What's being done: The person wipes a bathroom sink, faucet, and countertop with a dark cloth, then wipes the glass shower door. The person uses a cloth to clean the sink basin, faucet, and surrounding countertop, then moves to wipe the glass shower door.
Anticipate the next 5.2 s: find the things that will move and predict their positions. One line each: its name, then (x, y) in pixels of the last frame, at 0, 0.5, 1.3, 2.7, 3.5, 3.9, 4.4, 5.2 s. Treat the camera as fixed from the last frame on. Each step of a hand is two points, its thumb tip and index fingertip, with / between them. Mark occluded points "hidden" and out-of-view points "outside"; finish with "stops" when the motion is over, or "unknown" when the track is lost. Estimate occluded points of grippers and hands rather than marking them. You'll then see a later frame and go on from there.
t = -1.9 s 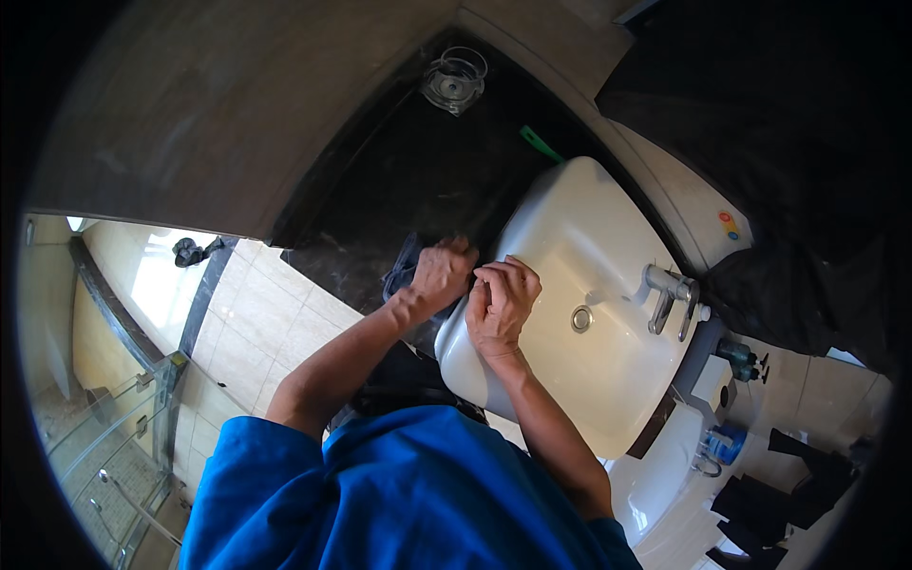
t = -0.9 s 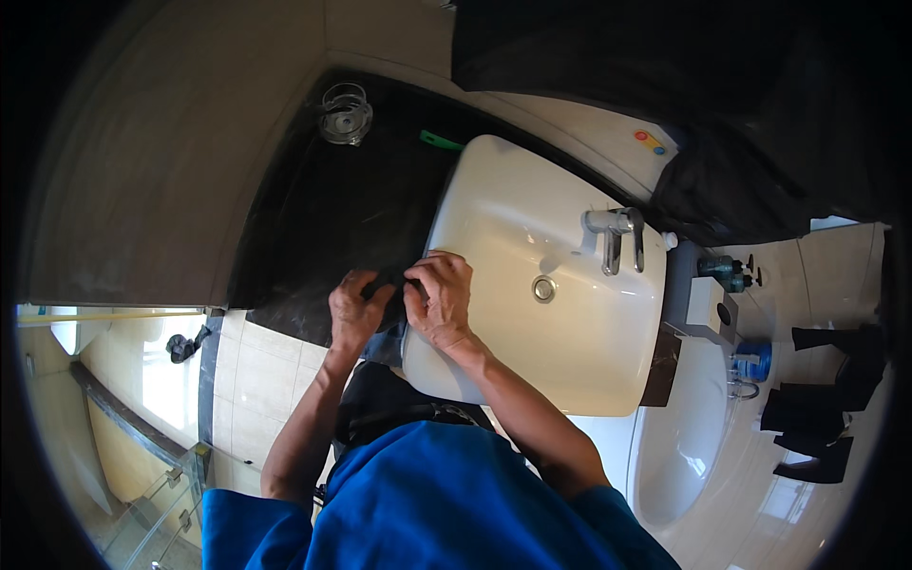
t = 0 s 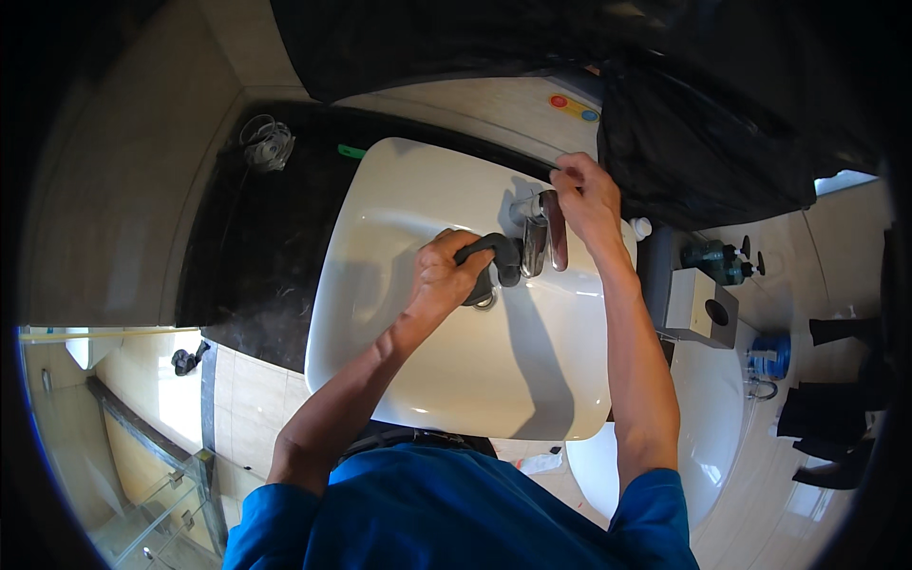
dark gray cleaning cloth: (493, 262) (504, 233) (502, 231) (516, 238) (515, 229) (511, 238) (513, 233) (516, 240)
left hand: (486, 254)/(481, 246) (497, 195)/(496, 174) (498, 219)/(502, 197) (505, 231)/(509, 227) (500, 213)/(506, 210) (502, 239)/(504, 232) (498, 226)/(500, 222) (505, 246)/(508, 242)
right hand: (557, 171)/(559, 161) (530, 180)/(524, 185) (505, 171)/(520, 188) (531, 182)/(542, 186) (520, 175)/(530, 181) stops

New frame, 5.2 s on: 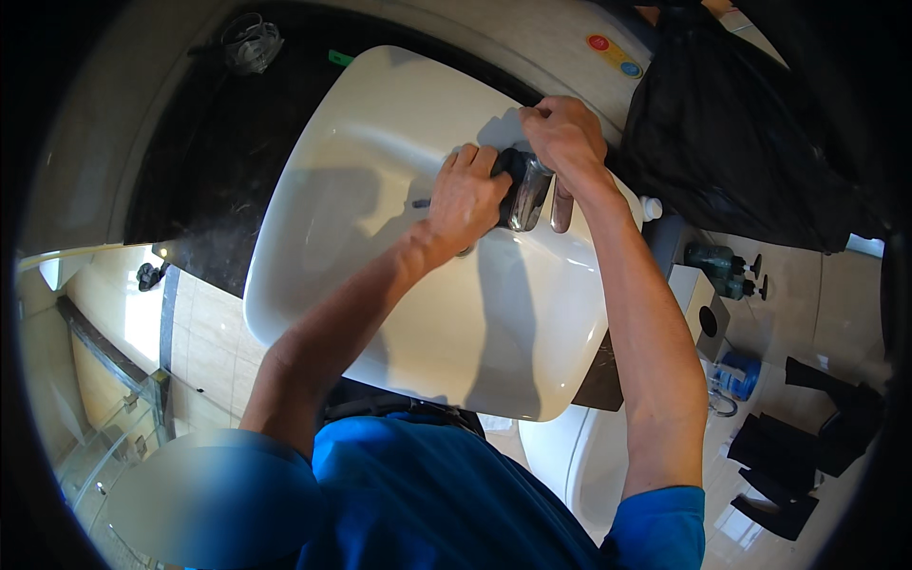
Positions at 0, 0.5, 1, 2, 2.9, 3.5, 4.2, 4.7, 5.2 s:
dark gray cleaning cloth: (510, 185) (505, 184) (502, 178) (511, 206) (493, 213) (492, 270) (555, 215) (544, 193) (544, 188)
left hand: (496, 188)/(500, 185) (493, 164)/(495, 165) (494, 152)/(497, 150) (504, 199)/(503, 193) (488, 203)/(493, 189) (508, 259)/(511, 237) (546, 193)/(554, 165) (543, 123)/(537, 112) (529, 119)/(523, 112)
right hand: (527, 115)/(533, 122) (527, 114)/(533, 121) (525, 112)/(534, 117) (526, 114)/(530, 124) (521, 109)/(526, 118) (569, 161)/(551, 174) (586, 171)/(579, 175) (513, 170)/(517, 160) (512, 170)/(512, 158)

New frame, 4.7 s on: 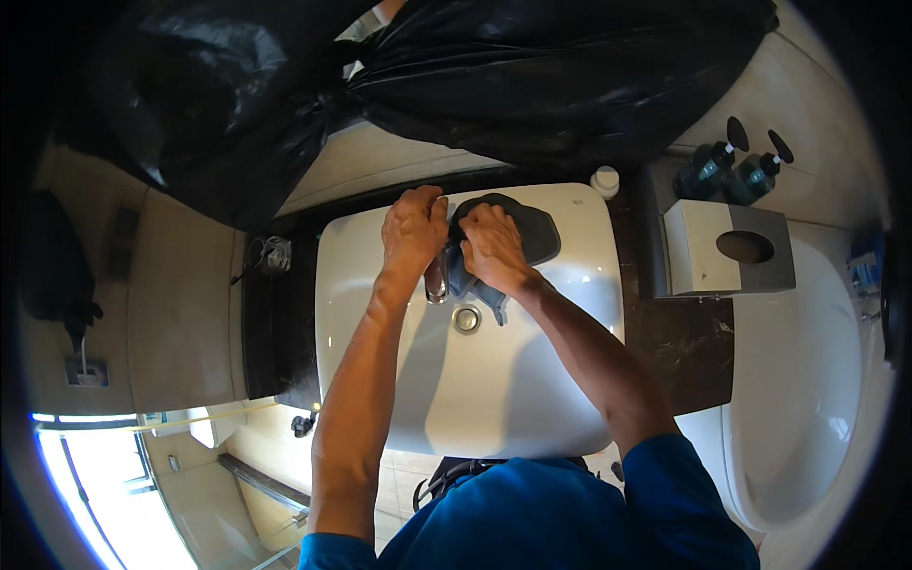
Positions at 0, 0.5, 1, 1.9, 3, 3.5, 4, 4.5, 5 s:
dark gray cleaning cloth: (507, 242) (507, 237) (496, 225) (488, 228) (497, 226) (511, 227) (501, 231) (503, 232) (496, 234)
right hand: (467, 243)/(465, 234) (466, 244)/(462, 235) (460, 239)/(444, 204) (460, 238)/(451, 225) (455, 240)/(452, 217) (474, 237)/(464, 222) (477, 253)/(458, 249) (477, 253)/(465, 244) (463, 250)/(456, 242)

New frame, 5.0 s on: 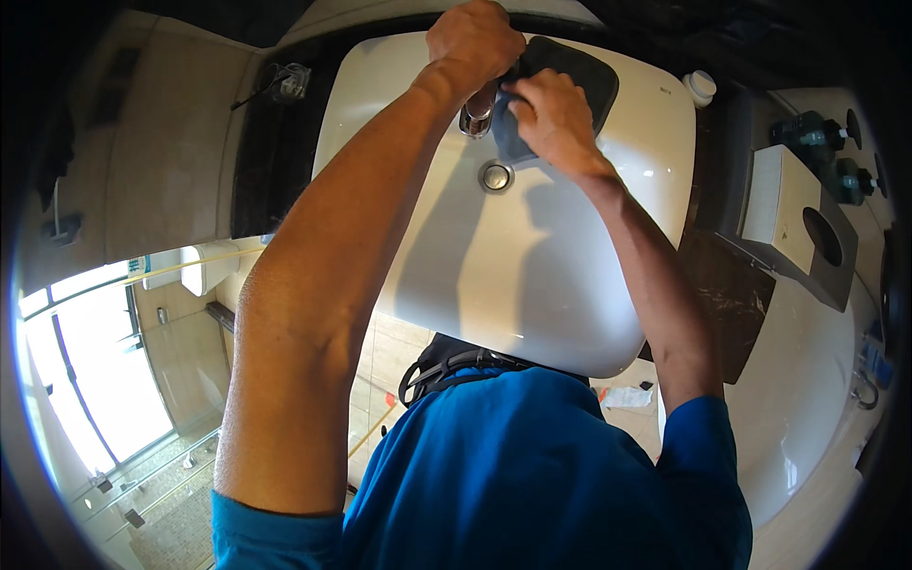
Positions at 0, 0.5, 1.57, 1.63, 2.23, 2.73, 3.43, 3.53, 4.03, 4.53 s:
dark gray cleaning cloth: (556, 94) (543, 101) (540, 112) (540, 112) (532, 114) (514, 144) (510, 150) (501, 169) (499, 162) (500, 158)
right hand: (512, 100)/(505, 90) (500, 105)/(500, 89) (501, 105)/(484, 91) (499, 99)/(484, 86) (495, 103)/(482, 98) (501, 81)/(507, 70) (480, 129)/(485, 117) (479, 130)/(482, 117) (486, 111)/(483, 100) (482, 101)/(484, 89)

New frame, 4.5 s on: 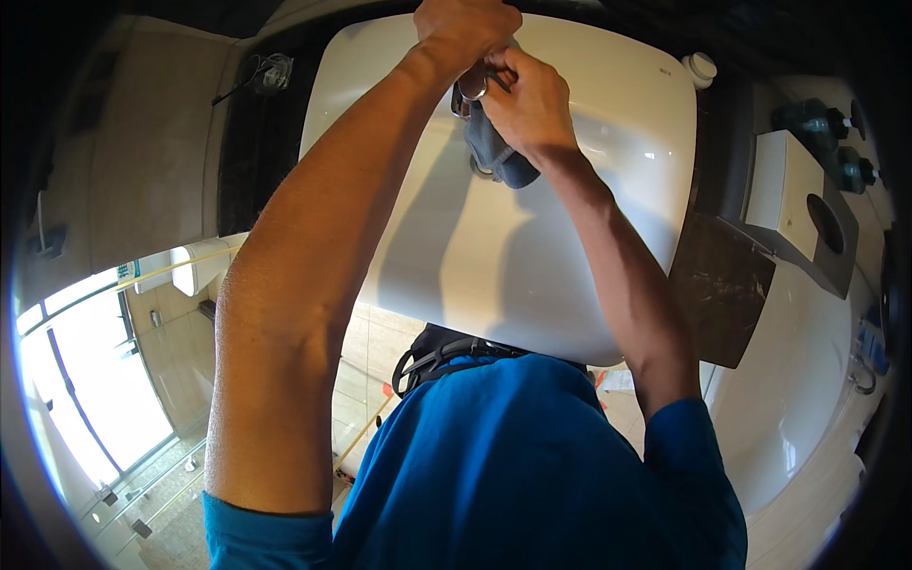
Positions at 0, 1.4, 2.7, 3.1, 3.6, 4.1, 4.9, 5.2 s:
dark gray cleaning cloth: (496, 140) (492, 138) (484, 140) (485, 135) (493, 129) (492, 126) (525, 105) (518, 113)
left hand: (491, 8)/(491, 8) (491, 8)/(493, 9) (493, 9)/(495, 8) (491, 9)/(491, 8) (489, 8)/(493, 8) (488, 5)/(491, 6) (501, 9)/(499, 11) (505, 22)/(499, 23)
right hand: (477, 81)/(479, 69) (483, 78)/(494, 81) (479, 90)/(498, 88) (480, 83)/(497, 82) (481, 59)/(497, 63) (490, 56)/(498, 63) (514, 29)/(526, 30) (515, 64)/(523, 53)

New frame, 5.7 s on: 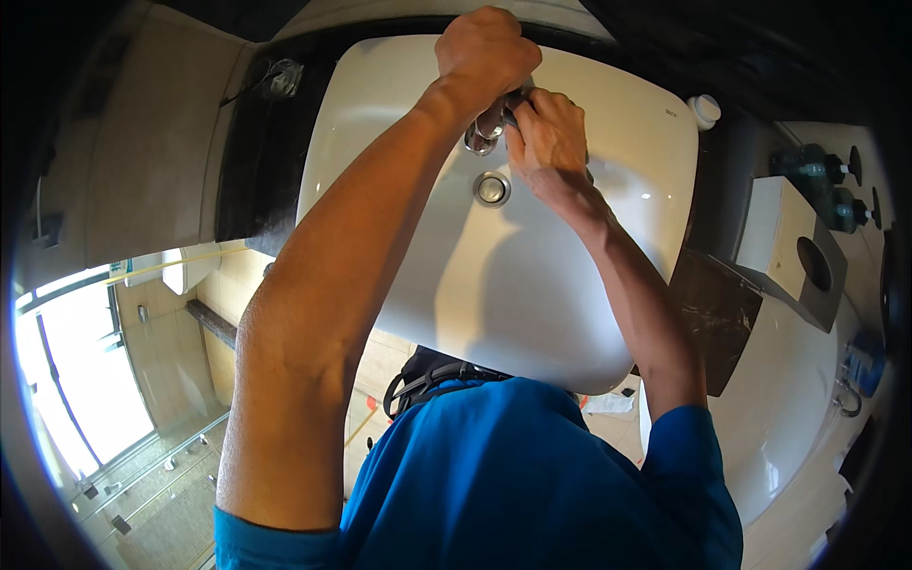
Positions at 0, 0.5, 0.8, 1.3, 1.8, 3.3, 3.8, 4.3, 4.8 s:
dark gray cleaning cloth: (530, 121) (529, 119) (568, 126) (585, 131) (598, 131) (646, 195) (652, 220) (648, 208) (647, 205)
right hand: (509, 128)/(508, 110) (513, 132)/(510, 114) (548, 119)/(548, 105) (570, 132)/(573, 110) (578, 122)/(583, 99) (644, 161)/(650, 140) (655, 185)/(663, 164) (649, 178)/(658, 155) (651, 174)/(658, 154)

